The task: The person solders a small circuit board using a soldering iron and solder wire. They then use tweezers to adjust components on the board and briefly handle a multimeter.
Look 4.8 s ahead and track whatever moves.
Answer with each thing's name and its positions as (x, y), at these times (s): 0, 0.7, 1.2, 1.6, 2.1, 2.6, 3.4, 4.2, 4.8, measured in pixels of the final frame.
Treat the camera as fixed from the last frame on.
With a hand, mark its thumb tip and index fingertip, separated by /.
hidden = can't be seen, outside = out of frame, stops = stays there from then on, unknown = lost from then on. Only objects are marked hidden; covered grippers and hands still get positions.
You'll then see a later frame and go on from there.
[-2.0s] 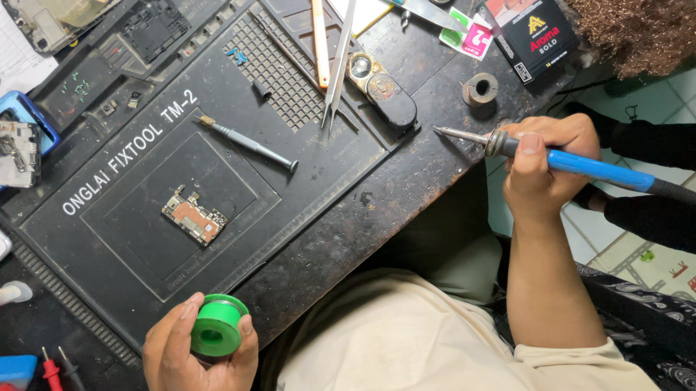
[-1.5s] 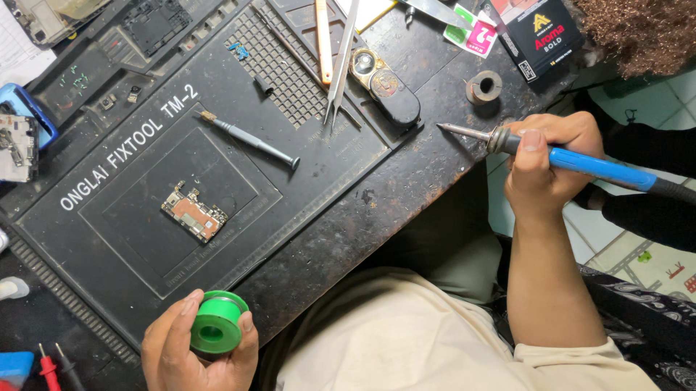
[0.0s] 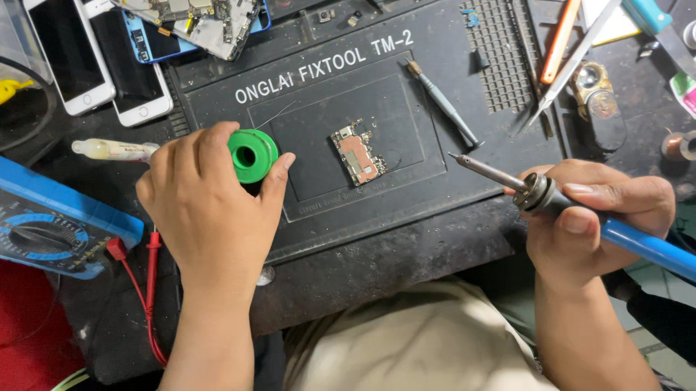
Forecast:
blue-handled soldering iron: (614, 230) (536, 200) (538, 189) (533, 183) (539, 180) (541, 181) (538, 177) (544, 179) (550, 180)
left hand: (287, 155)/(231, 131) (359, 162)/(343, 145) (358, 156)/(350, 147) (363, 167)/(351, 150) (361, 165)/(351, 154) (355, 166)/(356, 154) (355, 174)/(357, 160) (374, 189)/(328, 184) (327, 179)/(318, 163)
right hand: (577, 216)/(594, 196) (492, 191)/(508, 179) (488, 191)/(509, 172) (489, 178)/(503, 168) (496, 171)/(513, 161) (500, 171)/(517, 163) (497, 167)/(516, 155) (502, 167)/(520, 155) (509, 169)/(513, 152)

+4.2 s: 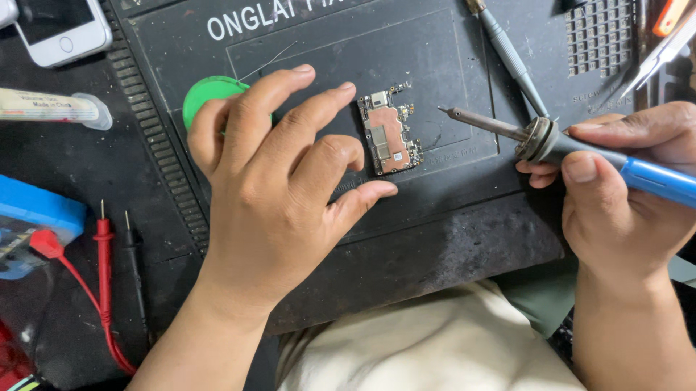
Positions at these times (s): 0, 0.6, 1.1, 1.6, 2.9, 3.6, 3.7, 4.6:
left hand: (401, 174)/(342, 168) (342, 160)/(333, 141) (376, 173)/(353, 130) (407, 165)/(368, 125) (377, 178)/(381, 122) (368, 161)/(348, 111) (384, 157)/(347, 114) (349, 167)/(345, 129)
right hand: (578, 154)/(600, 136) (583, 156)/(585, 131) (581, 156)/(587, 141) (572, 156)/(597, 136) (568, 151)/(602, 134) (573, 149)/(593, 129) (576, 150)/(594, 129) (568, 159)/(601, 140)

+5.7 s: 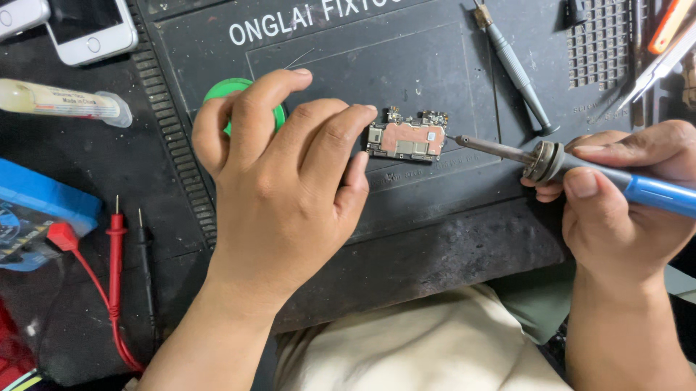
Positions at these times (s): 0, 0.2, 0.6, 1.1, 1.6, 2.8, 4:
blue-handled soldering iron: (639, 190) (643, 188) (652, 186) (643, 183) (617, 189) (582, 194) (584, 186)
left hand: (346, 141)/(364, 117) (386, 152)/(366, 140) (421, 142)/(390, 125) (385, 173)/(389, 99) (388, 166)/(366, 90) (391, 154)/(380, 96) (380, 155)/(387, 155)
right hand: (580, 171)/(604, 158) (584, 164)/(604, 153) (596, 161)/(602, 152) (584, 160)/(607, 153) (551, 170)/(577, 165) (517, 187)/(544, 179) (519, 179)/(553, 158)

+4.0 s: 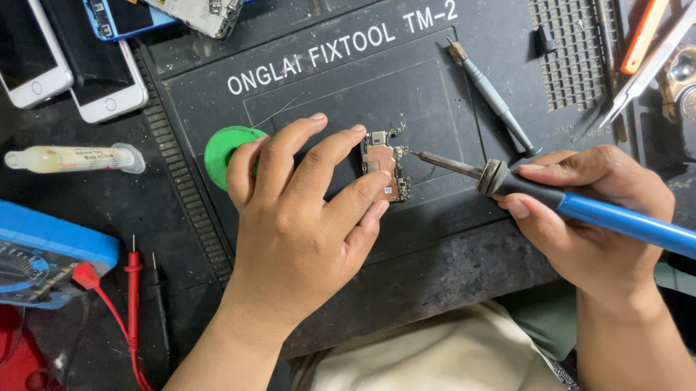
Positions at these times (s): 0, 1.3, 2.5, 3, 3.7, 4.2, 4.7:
blue-handled soldering iron: (572, 205) (574, 203) (570, 202) (567, 201) (572, 200) (580, 210) (587, 220)
right hand: (509, 201)/(540, 179) (513, 190)/(540, 177) (513, 190)/(539, 176) (511, 193)/(537, 172) (508, 201)/(546, 171) (520, 199)/(546, 185) (533, 208)/(550, 201)

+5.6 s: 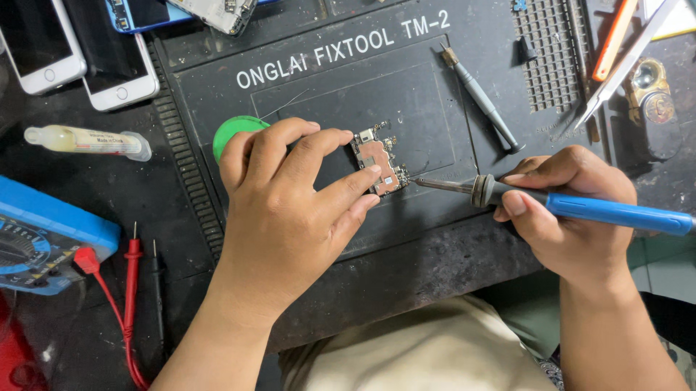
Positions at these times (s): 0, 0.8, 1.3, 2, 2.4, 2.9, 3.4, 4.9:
blue-handled soldering iron: (559, 204) (558, 197) (547, 196) (551, 203) (551, 205) (553, 201) (574, 191) (569, 199)
left hand: (366, 191)/(364, 184) (365, 190)/(365, 185) (363, 189)/(371, 184) (378, 188)/(369, 176) (370, 192)/(375, 178) (370, 192)/(382, 187) (367, 190)/(375, 188) (360, 187)/(374, 152)
right hand: (510, 191)/(525, 190) (509, 187)/(525, 180) (497, 189)/(519, 168) (498, 189)/(512, 176) (494, 189)/(513, 180) (500, 189)/(519, 161) (525, 180)/(536, 158) (497, 187)/(523, 181)

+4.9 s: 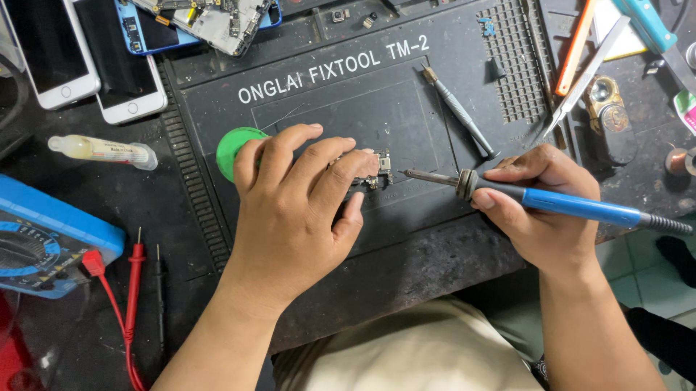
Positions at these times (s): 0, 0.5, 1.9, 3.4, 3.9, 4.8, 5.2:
blue-handled soldering iron: (542, 200) (536, 202) (533, 198) (528, 208) stops
left hand: (352, 190)/(364, 157) (365, 186)/(377, 137) (365, 184)/(382, 138) (365, 182)/(377, 135) (365, 181)/(378, 136) (365, 178)/(371, 126) (367, 181)/(370, 124)
right hand: (478, 190)/(501, 185) (470, 193)/(497, 187) (470, 191)/(491, 182) (464, 204)/(488, 191) (462, 203)/(484, 192) (462, 203)/(484, 193) (463, 204)/(489, 195)

